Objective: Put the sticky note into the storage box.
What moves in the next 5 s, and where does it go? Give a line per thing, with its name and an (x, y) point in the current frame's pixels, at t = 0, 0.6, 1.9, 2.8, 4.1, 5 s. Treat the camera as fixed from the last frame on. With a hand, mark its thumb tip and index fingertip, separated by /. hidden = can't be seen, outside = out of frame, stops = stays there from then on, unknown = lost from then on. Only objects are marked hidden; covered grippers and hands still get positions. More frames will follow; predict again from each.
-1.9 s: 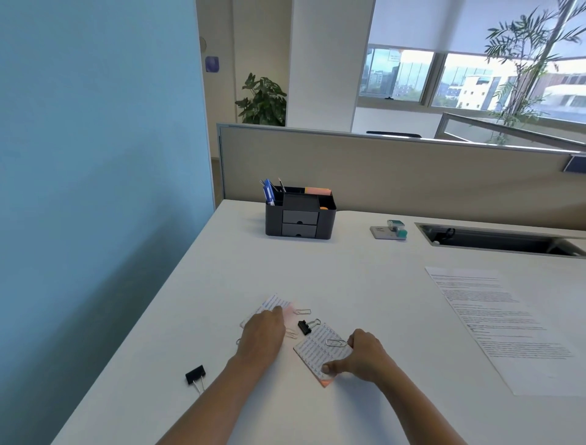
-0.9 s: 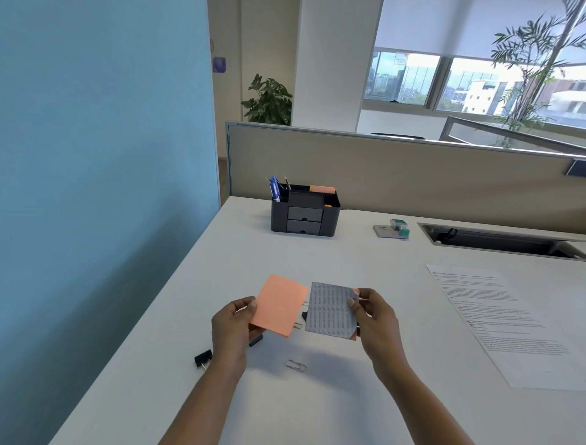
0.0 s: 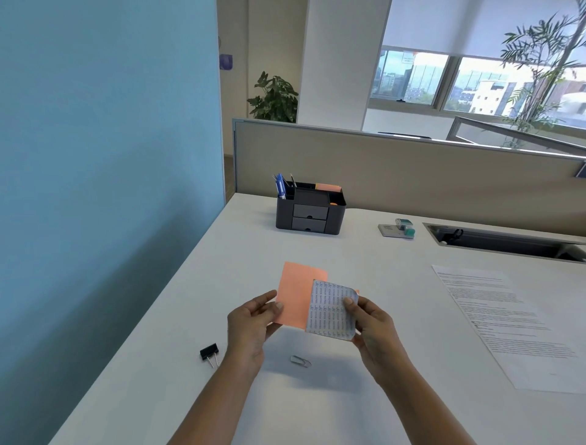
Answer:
orange sticky note pad: (299, 295) (318, 302) (311, 304) (321, 308) (331, 324) (324, 272)
orange sticky note pad with printed backing: (332, 310) (332, 316) (314, 320) (319, 323) (329, 332) (323, 282)
left hand: (282, 306)/(277, 291) (305, 315)/(311, 315) (293, 308)/(299, 310) (296, 321)/(301, 315) (303, 327)/(315, 323) (303, 279)/(310, 276)
right hand: (344, 298)/(336, 298) (341, 298)/(340, 301) (343, 335)/(349, 345) (331, 319)/(334, 305) (345, 338)/(339, 325) (341, 270)/(336, 263)

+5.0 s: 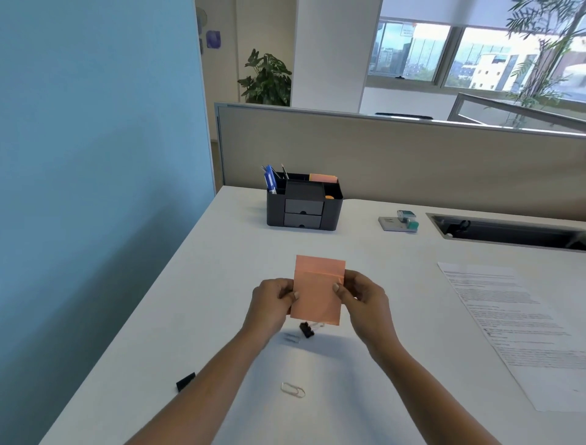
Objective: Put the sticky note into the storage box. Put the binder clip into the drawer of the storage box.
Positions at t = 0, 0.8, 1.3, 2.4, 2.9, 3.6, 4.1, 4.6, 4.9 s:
orange sticky note pad: (319, 285) (328, 158) (318, 169) (323, 178) stops
orange sticky note pad with printed backing: (317, 297) (328, 165) (318, 174) (323, 180) stops
left hand: (295, 291)/(303, 287) (306, 209)/(292, 185) (303, 231)/(289, 210) (301, 209)/(292, 185) (287, 214)/(280, 186) (280, 212)/(280, 184) (278, 214)/(279, 185) (278, 215)/(279, 186) (272, 231)/(269, 205)
right hand: (337, 281)/(331, 273) (341, 155)/(339, 151) (331, 169)/(330, 166) (319, 188)/(317, 183) (305, 213)/(302, 207) (298, 219)/(298, 215) (301, 229)/(298, 226) (302, 231)/(298, 225) (299, 246)/(296, 239)

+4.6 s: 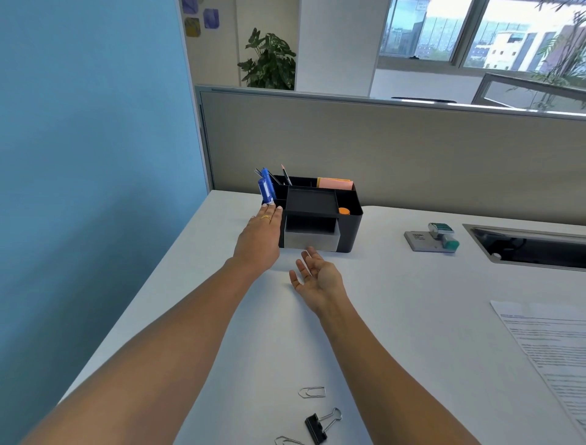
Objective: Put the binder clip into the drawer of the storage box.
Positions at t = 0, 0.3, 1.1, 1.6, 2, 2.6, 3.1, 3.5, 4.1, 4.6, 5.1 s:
black binder clip: (317, 428) (317, 428) (317, 428) (316, 433) (320, 442) outside outside outside outside outside outside
left hand: (276, 236)/(276, 197) (268, 258)/(264, 223) (189, 430)/(205, 398) outside outside outside outside outside outside outside outside/(206, 443)
right hand: (308, 259)/(303, 249) (303, 281)/(300, 269) outside/(309, 414) outside/(323, 408) outside/(310, 438) outside outside outside outside outside outside

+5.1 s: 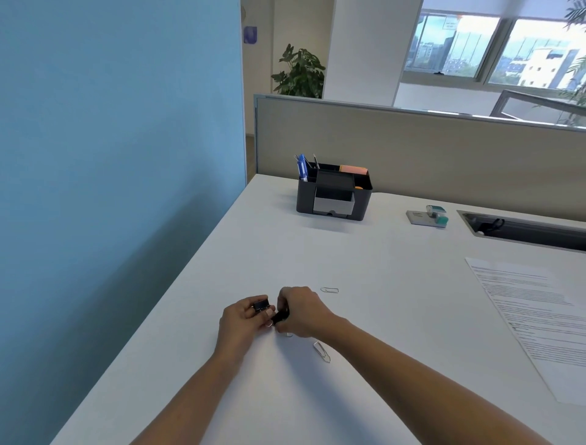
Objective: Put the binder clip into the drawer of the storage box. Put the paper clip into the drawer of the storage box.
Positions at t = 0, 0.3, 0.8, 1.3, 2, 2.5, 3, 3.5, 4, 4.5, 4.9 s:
black binder clip: (261, 306) (267, 277) (315, 203) (327, 189) hidden hidden hidden hidden hidden hidden hidden
black binder clip: (284, 313) (296, 291) (342, 215) (344, 185) hidden hidden hidden hidden hidden hidden hidden
black binder clip: (278, 317) (288, 298) (335, 219) (338, 188) hidden hidden hidden hidden hidden hidden hidden
translucent grey upper drawer: (333, 207) (333, 207) (333, 207) (333, 207) (331, 202) (333, 200) stops
left hand: (271, 310)/(268, 297) (269, 278)/(270, 270) (314, 200)/(315, 196) (324, 184)/(324, 182) (326, 204)/(316, 175) (322, 196)/(315, 175) (319, 188)/(311, 181) stops
right hand: (281, 324)/(281, 311) (292, 302)/(288, 292) (335, 222)/(333, 206) (338, 190)/(336, 182) (335, 203)/(344, 183) (343, 197)/(344, 182) (346, 188)/(346, 183) (347, 191)/(346, 189) (338, 216)/(327, 210) (341, 210)/(325, 209) (344, 203)/(324, 195)

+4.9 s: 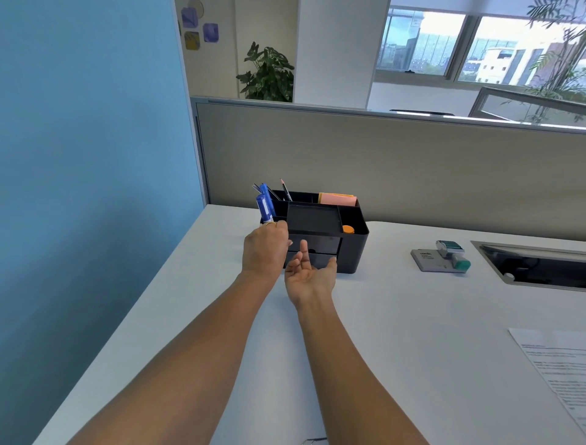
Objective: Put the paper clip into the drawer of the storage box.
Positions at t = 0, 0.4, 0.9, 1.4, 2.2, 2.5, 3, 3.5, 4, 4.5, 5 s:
silver paper clip: (316, 440) (316, 440) (316, 440) (316, 440) (316, 440) (316, 440) outside hidden hidden hidden hidden
translucent grey lower drawer: (315, 261) (316, 261) (309, 271) (309, 281) stops
left hand: (292, 234)/(280, 224) (292, 235)/(280, 222) (291, 236)/(279, 224) (291, 239)/(280, 224) (271, 337)/(271, 308) (268, 400)/(268, 381) outside outside outside outside outside
right hand: (330, 255)/(299, 246) (329, 254)/(304, 252) (329, 280)/(301, 273) (327, 290)/(301, 291) (312, 335)/(301, 331) (319, 411)/(299, 406) outside outside outside outside outside

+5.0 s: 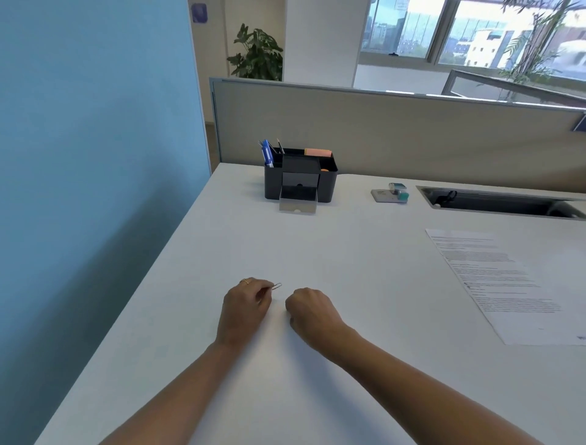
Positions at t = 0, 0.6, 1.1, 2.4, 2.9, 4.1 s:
silver paper clip: hidden (301, 235) (310, 190) hidden hidden hidden
silver paper clip: (276, 286) (284, 224) hidden hidden hidden hidden
translucent grey lower drawer: (298, 206) (298, 206) (298, 206) (299, 201) (297, 194) (297, 192)
left hand: (266, 290)/(271, 288) (282, 223)/(283, 223) (289, 187)/(290, 186) (290, 191)/(283, 161) (285, 200)/(279, 176) (286, 195)/(281, 173)
right hand: (306, 307)/(305, 319) (305, 233)/(301, 232) (315, 180)/(310, 179) (305, 195)/(309, 167) (305, 193)/(309, 173) (308, 188)/(309, 173)

